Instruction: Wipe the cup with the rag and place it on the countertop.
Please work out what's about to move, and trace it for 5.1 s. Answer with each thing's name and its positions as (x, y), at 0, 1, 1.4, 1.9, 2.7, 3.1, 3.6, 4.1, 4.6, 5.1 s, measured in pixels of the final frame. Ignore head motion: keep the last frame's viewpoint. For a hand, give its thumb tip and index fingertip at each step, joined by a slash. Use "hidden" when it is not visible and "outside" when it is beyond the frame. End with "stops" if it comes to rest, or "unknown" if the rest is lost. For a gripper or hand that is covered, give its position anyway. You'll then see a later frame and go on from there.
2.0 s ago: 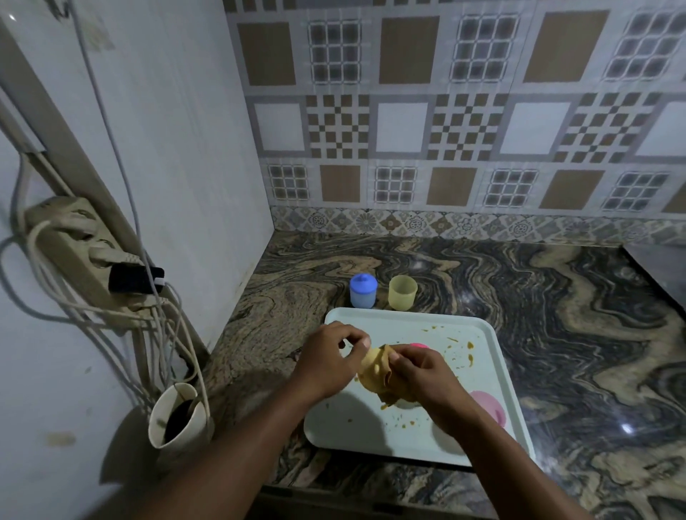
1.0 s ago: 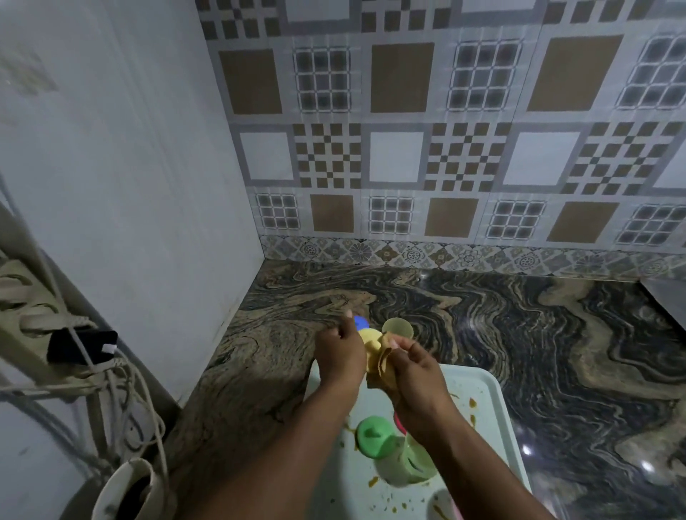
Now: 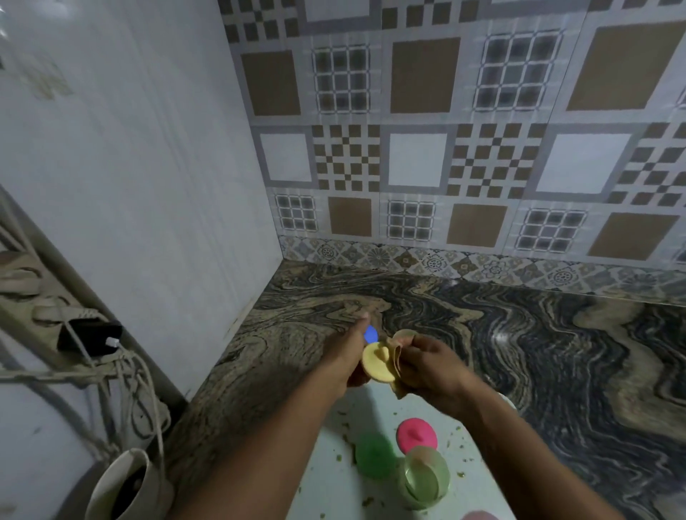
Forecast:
yellow-brown rag: (398, 368) (415, 346) (436, 334) (465, 345) (463, 352) (460, 353) (455, 361) (484, 390) (488, 428) (429, 471)
yellow lid: (378, 361) (398, 334) (406, 326) (412, 339) (410, 342) (410, 341) (411, 343) (404, 341) stops
translucent green cup: (423, 477) (423, 477) (423, 477) (423, 477) (423, 477) (423, 477) (423, 477) (423, 477) (425, 462) (416, 454)
left hand: (370, 312)/(376, 344) (406, 342)/(407, 325) (403, 324)/(400, 314) (414, 333)/(414, 329) (409, 338)/(410, 331) (414, 352)/(408, 332) (416, 356)/(417, 320) (441, 417)/(433, 413) (427, 479)/(417, 472) (416, 457)/(421, 463)
right hand: (400, 350)/(389, 354) (425, 329)/(416, 333) (449, 322)/(437, 325) (490, 313)/(452, 324) (486, 318)/(448, 333) (479, 316)/(438, 338) (474, 341)/(452, 351) (499, 386)/(484, 377) (510, 407)/(491, 406) (449, 440)/(402, 429)

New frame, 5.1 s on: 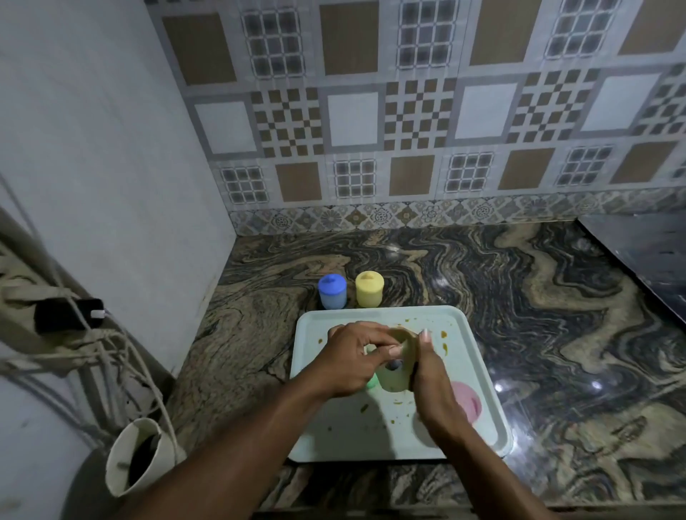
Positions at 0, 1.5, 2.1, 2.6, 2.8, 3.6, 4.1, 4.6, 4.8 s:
yellow-brown rag: (412, 354) (418, 390) (436, 363) (433, 323) (432, 323) (423, 285) (422, 268) (447, 261) (447, 264)
translucent green cup: (396, 361) (399, 364) (414, 348) (413, 341) (412, 338) (414, 308) (414, 288) (409, 269) (409, 277)
left hand: (400, 345)/(405, 350) (397, 337)/(406, 342) (417, 357)/(407, 358) (417, 370)/(419, 317) (420, 358)/(415, 309) (412, 330)/(418, 287) (419, 308)/(414, 266) (411, 283)/(403, 249) (411, 290)/(405, 264)
right hand: (423, 325)/(385, 333) (410, 340)/(376, 357) (431, 334)/(399, 338) (432, 318)/(408, 325) (432, 320)/(413, 326) (431, 287)/(410, 290) (427, 270)/(411, 275) (457, 247)/(447, 256) (452, 249)/(446, 257)

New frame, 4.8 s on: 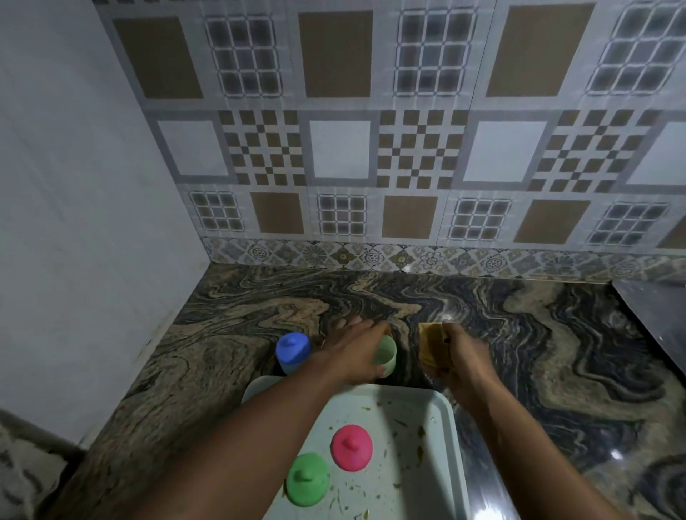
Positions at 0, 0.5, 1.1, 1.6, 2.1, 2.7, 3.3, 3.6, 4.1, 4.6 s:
yellow-brown rag: (433, 345) (423, 365) (376, 420) (363, 408) (350, 395) (345, 378) (350, 371) (352, 372) (334, 365) (330, 380)
green lid: (308, 478) (308, 478) (309, 478) (320, 412) (328, 385) (330, 388) (334, 379) (336, 367) (324, 365) (319, 375)
left hand: (385, 370)/(385, 333) (382, 367)/(382, 329) (312, 486)/(309, 453) (318, 407)/(314, 400) (323, 392)/(315, 391) (321, 359)/(317, 376) (337, 316)/(333, 366) (307, 318)/(324, 357) (294, 324)/(308, 358) (295, 323)/(304, 356)
right hand: (442, 327)/(432, 336) (433, 343)/(423, 351) (382, 403)/(362, 409) (341, 434)/(322, 409) (355, 375)/(336, 392) (330, 360)/(329, 361) (338, 348)/(338, 353) (346, 355)/(342, 356) (338, 344)/(334, 350) (332, 353)/(332, 358)

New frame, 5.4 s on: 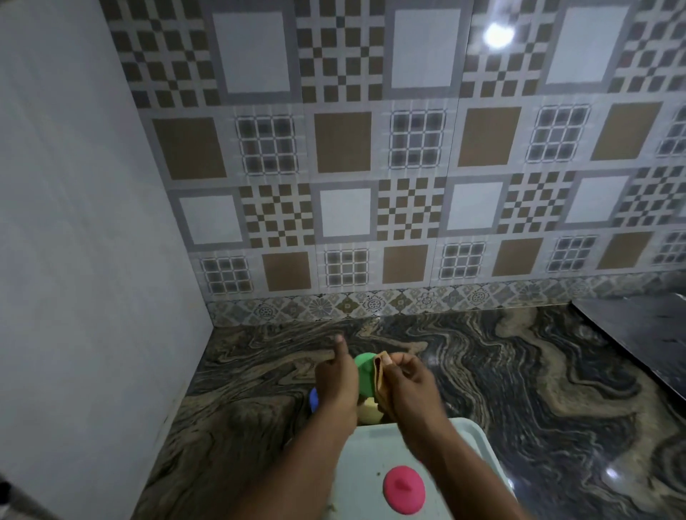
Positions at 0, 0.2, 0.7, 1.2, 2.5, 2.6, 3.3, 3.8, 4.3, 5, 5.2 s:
yellow-brown rag: (383, 381) (384, 378) (383, 374) (381, 377) (389, 380) (388, 390) (397, 386) (464, 382) (456, 381) (459, 393) (456, 395)
green lid: (366, 374) (369, 378) (369, 362) (371, 359) (376, 363) (376, 369) (380, 369) (385, 366) (416, 382) (414, 392) (416, 391)
left hand: (338, 328)/(358, 365) (346, 327)/(356, 358) (334, 330)/(354, 359) (335, 329)/(349, 355) (351, 324)/(367, 351) (347, 335)/(366, 367) (386, 360)/(385, 355) (381, 363)/(378, 361) (417, 374)/(412, 370) (416, 387)/(409, 381) (418, 388)/(406, 378)
right hand: (385, 360)/(380, 367) (384, 358)/(376, 367) (385, 358)/(377, 363) (388, 355)/(380, 363) (388, 367)/(378, 367) (388, 380)/(380, 379) (397, 369)/(398, 371) (463, 363)/(448, 370) (452, 367)/(444, 374) (455, 381)/(451, 385) (451, 385)/(449, 389)

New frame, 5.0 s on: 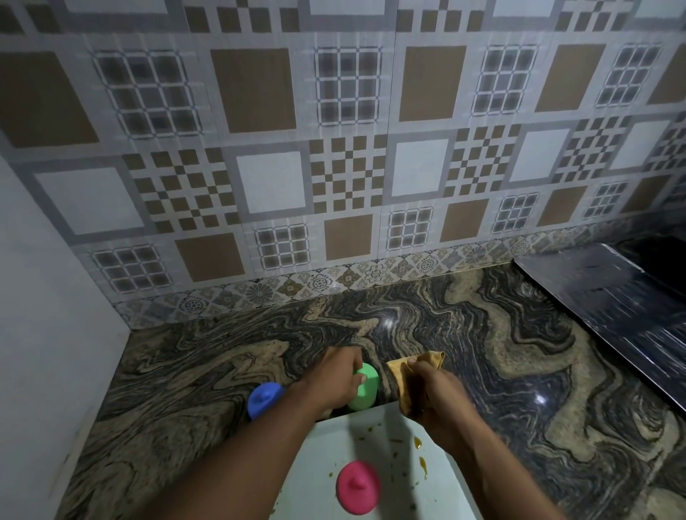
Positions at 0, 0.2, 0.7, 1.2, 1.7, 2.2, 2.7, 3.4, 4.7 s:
yellow-brown rag: (411, 378) (408, 382) (413, 385) (500, 467) (503, 503) outside outside (439, 429) hidden
translucent pink cup: hidden hidden hidden outside outside outside (456, 510) (431, 482) (401, 407)
left hand: (366, 375)/(358, 369) (368, 376)/(356, 366) (370, 379)/(359, 355) (463, 488)/(449, 482) outside (465, 491)/(475, 496) (453, 468)/(467, 477) (439, 454)/(443, 454) (398, 436)/(413, 380)
right hand: (406, 367)/(403, 371) (402, 371)/(400, 376) (412, 373)/(406, 379) (507, 446)/(494, 452) (509, 488)/(491, 493) (473, 463)/(428, 487) (453, 458)/(413, 472) (450, 416)/(418, 439) (412, 373)/(394, 372)

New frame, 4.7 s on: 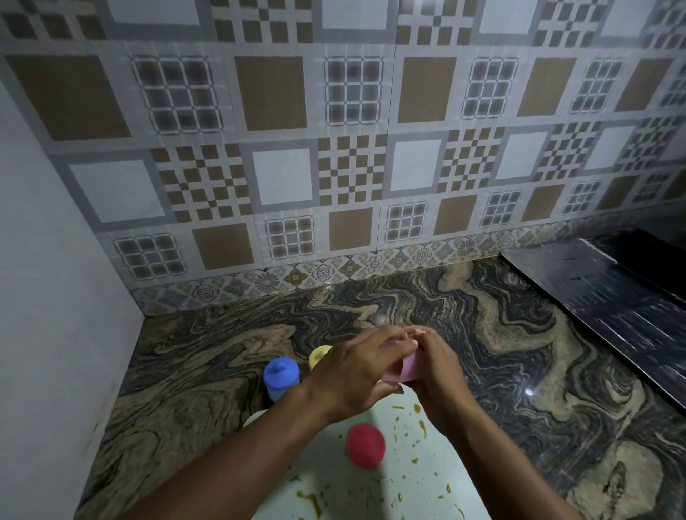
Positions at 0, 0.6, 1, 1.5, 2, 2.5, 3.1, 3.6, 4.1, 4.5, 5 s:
yellow-brown rag: hidden hidden hidden hidden (452, 352) (450, 360) (417, 416) (400, 431) (409, 410) (399, 411) (412, 388)
translucent pink cup: (405, 365) (401, 348) (407, 351) (406, 356) (401, 333) (407, 349) stops
pink lid: (366, 445) (366, 445) (366, 445) (366, 445) (366, 445) (366, 445) (370, 447) (374, 431) (369, 395) (385, 412) (392, 382)
left hand: (403, 388)/(416, 339) (410, 364)/(398, 322) (410, 374)/(407, 328) (412, 377)/(405, 326) (406, 349)/(400, 311) (407, 362)/(410, 333) (368, 437)/(375, 424) (379, 418)/(370, 415) (365, 393)/(354, 398) (381, 381)/(379, 384) (388, 360)/(391, 373)
right hand: (413, 337)/(398, 338) (420, 325)/(404, 328) (424, 327)/(407, 331) (425, 331)/(407, 334) (465, 333)/(456, 338) (461, 337)/(450, 346) (419, 414)/(407, 412) (402, 440)/(385, 422) (419, 384)/(396, 396) (399, 388)/(389, 406) (409, 376)/(408, 374)

